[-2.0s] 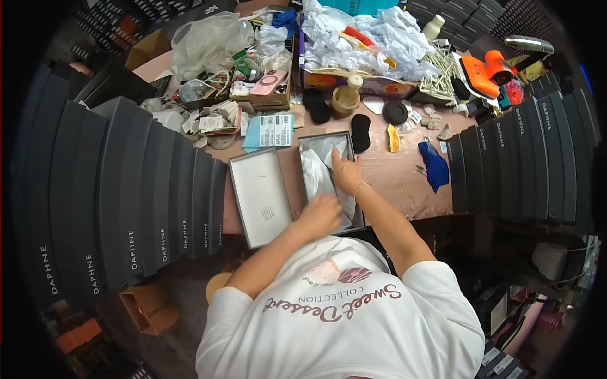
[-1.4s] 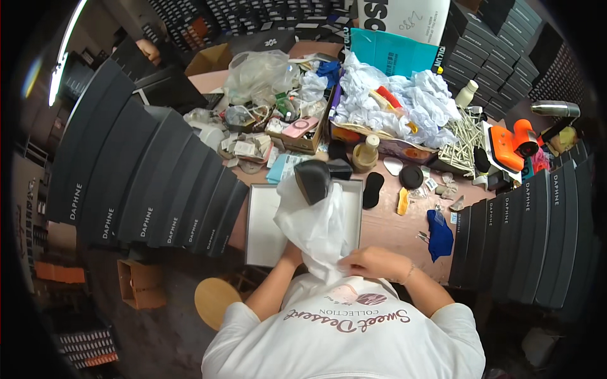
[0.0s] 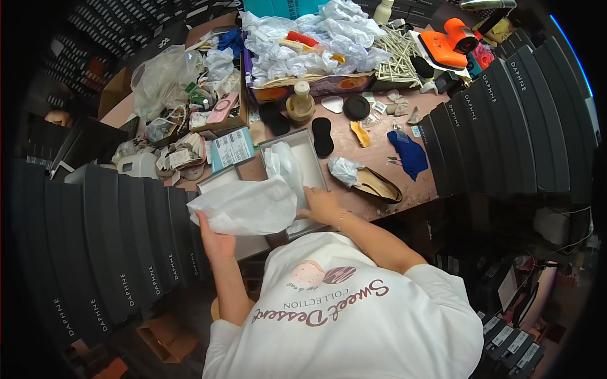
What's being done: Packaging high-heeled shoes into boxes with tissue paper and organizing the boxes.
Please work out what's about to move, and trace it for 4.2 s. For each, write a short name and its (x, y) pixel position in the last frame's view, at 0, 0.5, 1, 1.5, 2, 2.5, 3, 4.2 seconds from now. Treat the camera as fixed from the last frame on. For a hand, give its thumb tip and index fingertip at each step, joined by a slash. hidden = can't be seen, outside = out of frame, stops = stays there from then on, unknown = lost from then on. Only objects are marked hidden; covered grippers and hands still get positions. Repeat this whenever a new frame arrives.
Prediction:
black high-heeled shoe with jeweled buckle: hidden hidden hidden (290, 144) (345, 210) (335, 170) (297, 194) (308, 204)
white shoe dust bag: (245, 207) (188, 187) (310, 208) (310, 208) (310, 208) hidden hidden hidden
white shoe dust bag: (285, 171) (289, 188) (310, 154) (257, 178) (262, 186) (302, 194) (314, 188) (314, 188)
white tissue paper strip: hidden hidden hidden hidden hidden (312, 136) (287, 163) (308, 174)
left hand: (196, 210)/(207, 200) (171, 219)/(158, 198) (296, 194)/(301, 184) (206, 190)/(218, 173) (188, 186)/(200, 173) (325, 216)/(324, 216) (295, 202)/(296, 198) (312, 211)/(309, 209)
right hand: (303, 210)/(309, 193) (301, 194)/(299, 180) (349, 164)/(346, 150) (302, 222)/(295, 196) (357, 188)/(341, 180) (365, 194)/(356, 179) (381, 110)/(384, 104) (266, 120)/(266, 118)

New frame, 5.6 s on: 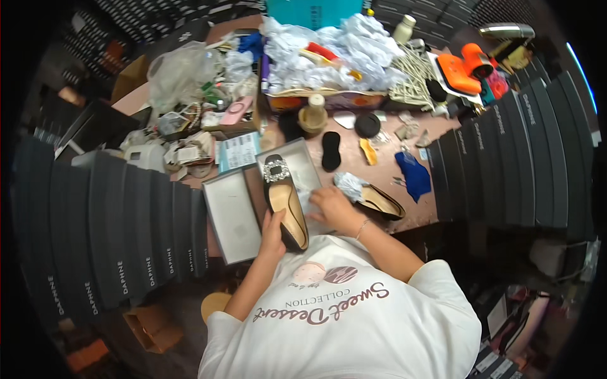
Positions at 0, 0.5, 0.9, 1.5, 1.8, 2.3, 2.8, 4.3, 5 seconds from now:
black high-heeled shoe with jeweled buckle: (375, 200) (346, 205) (310, 206) (301, 201) (291, 216) (266, 208) (241, 210) stops
black high-heeled shoe with jeweled buckle: (285, 204) (297, 191) (297, 191) (297, 191) (297, 191) (297, 191) (297, 186) (283, 191) (283, 191)
white tissue paper strip: (349, 186) (328, 172) (286, 165) (291, 161) (291, 160) (315, 174) (346, 200) (346, 95) (374, 93)
left hand: (283, 210)/(281, 201) (300, 200)/(301, 189) (275, 189)/(303, 182) (274, 179)/(298, 176) (277, 187)/(307, 198) (250, 194)/(274, 200) (311, 208)/(286, 194) (307, 178)/(294, 157) (243, 220)/(232, 215)
right hand: (317, 210)/(319, 199) (353, 200)/(349, 195) (294, 193)/(298, 188) (308, 181)/(307, 176) (321, 156)/(311, 138) (333, 162)/(336, 158) (311, 198)/(311, 195) (360, 111)/(354, 96) (352, 88)/(347, 83)

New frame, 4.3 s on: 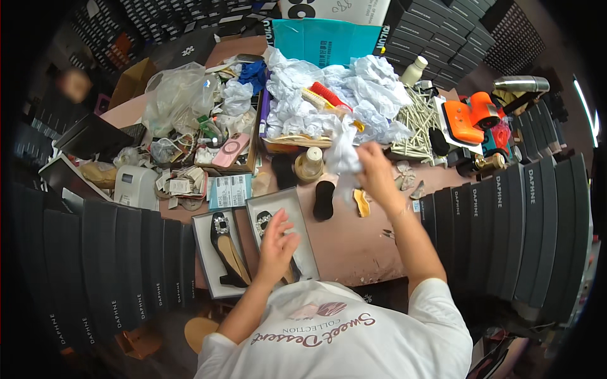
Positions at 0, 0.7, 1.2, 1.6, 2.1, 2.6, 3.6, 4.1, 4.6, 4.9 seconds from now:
black high-heeled shoe with jeweled buckle: (228, 250) (230, 250) (250, 248) (253, 252) (247, 267) (271, 258) (276, 275) (268, 276) (266, 271) (268, 270)
white tissue paper strip: (342, 152) (371, 141) hidden hidden hidden hidden hidden hidden hidden hidden
black peanut-shaped sponge: (323, 201) (323, 201) (323, 201) (323, 201) (323, 201) (349, 208) (279, 242) (266, 246) (279, 309) (260, 288)
left hand: (294, 238)/(283, 215) (230, 258)/(219, 251) (239, 266)/(238, 247) (247, 268)/(223, 246) (216, 244)/(260, 250) (255, 228)/(287, 222) (255, 243)/(290, 242) (241, 246)/(277, 242) stops
right hand: (355, 171)/(351, 155) (351, 135)/(346, 127) (283, 284)/(279, 254) (270, 282)/(272, 256) (322, 206)/(333, 195) (352, 209)/(357, 196) (270, 273)/(278, 269) (262, 279)/(261, 274) (283, 309)/(272, 309) (275, 289)/(266, 285)

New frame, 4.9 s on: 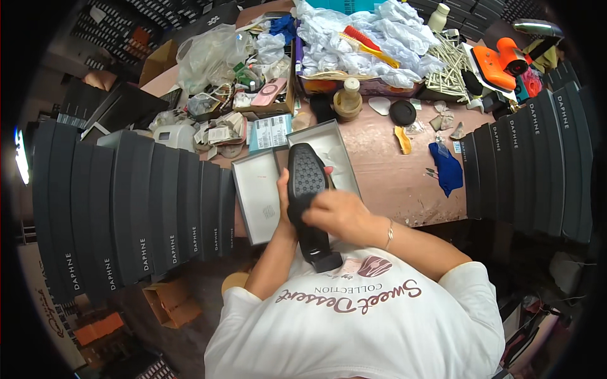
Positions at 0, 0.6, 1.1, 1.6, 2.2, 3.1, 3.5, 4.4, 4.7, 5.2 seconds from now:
black high-heeled shoe with jeweled buckle: (310, 204) (286, 193) (250, 195) stops
black high-heeled shoe with jeweled buckle: (310, 176) (310, 176) (316, 182) (298, 184) (329, 217) (316, 197) (332, 200) (317, 183) stops
black peanut-shaped sponge: (302, 208) (321, 130) (400, 114) (381, 146) (331, 164) (308, 202) (344, 138) (375, 165) stops
small clear plastic bag: hidden hidden hidden hidden hidden hidden (430, 122) (420, 144) (421, 168) (410, 222)
left hand: (281, 171)/(318, 166) (262, 163)/(288, 157) (333, 197)/(309, 178) (313, 211)/(283, 172) (307, 193)/(343, 194) (289, 183)/(320, 179) (305, 177)/(338, 186) (363, 179)/(354, 151) (406, 175)/(403, 156) (395, 214)/(401, 211)
right hand: (317, 211)/(308, 207) (325, 142)/(325, 140) (407, 113)/(410, 104) (388, 140)/(383, 134) (329, 180)/(333, 175) (319, 200)/(321, 198) (350, 146)/(354, 145) (421, 146)/(417, 144) (417, 169)/(412, 164) (410, 218)/(404, 219)

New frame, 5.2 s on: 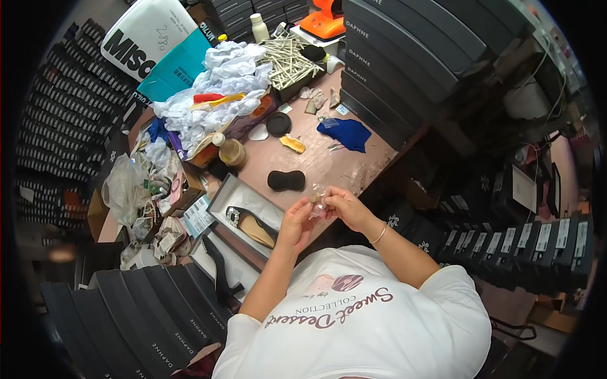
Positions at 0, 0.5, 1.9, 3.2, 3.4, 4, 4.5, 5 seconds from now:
black high-heeled shoe with jeweled buckle: (219, 269) (219, 269) (219, 269) (221, 260) (228, 255) (220, 254) (208, 259) (208, 259)
white tissue paper strip: hidden hidden hidden hidden hidden (256, 66) (208, 179) (223, 224)
small clear plastic bag: (318, 201) (338, 168) hidden hidden hidden hidden hidden hidden
left hand: (310, 204)/(316, 198) (314, 220)/(311, 210) (214, 204)/(213, 199) (239, 272)/(228, 274) (246, 264)/(234, 265) (233, 268)/(213, 268) (210, 176)/(196, 177) (197, 224)/(198, 219)
right hand: (326, 198)/(322, 201) (330, 163)/(331, 164) (277, 202)/(271, 194) (281, 244)/(273, 233) (275, 235)/(272, 225) (250, 57)/(250, 55) (235, 155)/(227, 149) (283, 213)/(278, 205)

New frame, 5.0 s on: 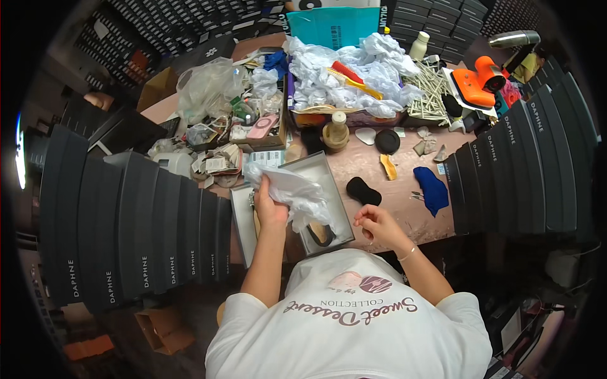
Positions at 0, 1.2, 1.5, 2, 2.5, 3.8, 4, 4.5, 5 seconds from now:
white tissue paper strip: (292, 192) (327, 211) (326, 209) (317, 203) (320, 217) (307, 221) (314, 217) (325, 215) (325, 213)
white tissue paper strip: hidden hidden (406, 176) (443, 184) stops
left hand: (269, 175)/(270, 170) (303, 196)/(299, 187) (284, 199)/(285, 193) (278, 188)/(281, 180) (270, 198)/(272, 197) (246, 214)/(249, 213) (249, 213)/(252, 212) (256, 214)/(259, 213) (259, 210)/(259, 208)
right hand: (354, 223)/(352, 213) (346, 211)/(346, 207) (423, 176)/(423, 172) (346, 203)/(346, 199) (368, 215)/(368, 210) (372, 201)/(370, 195) (387, 197)/(386, 191) (384, 197)/(385, 191) (390, 180)/(389, 170)

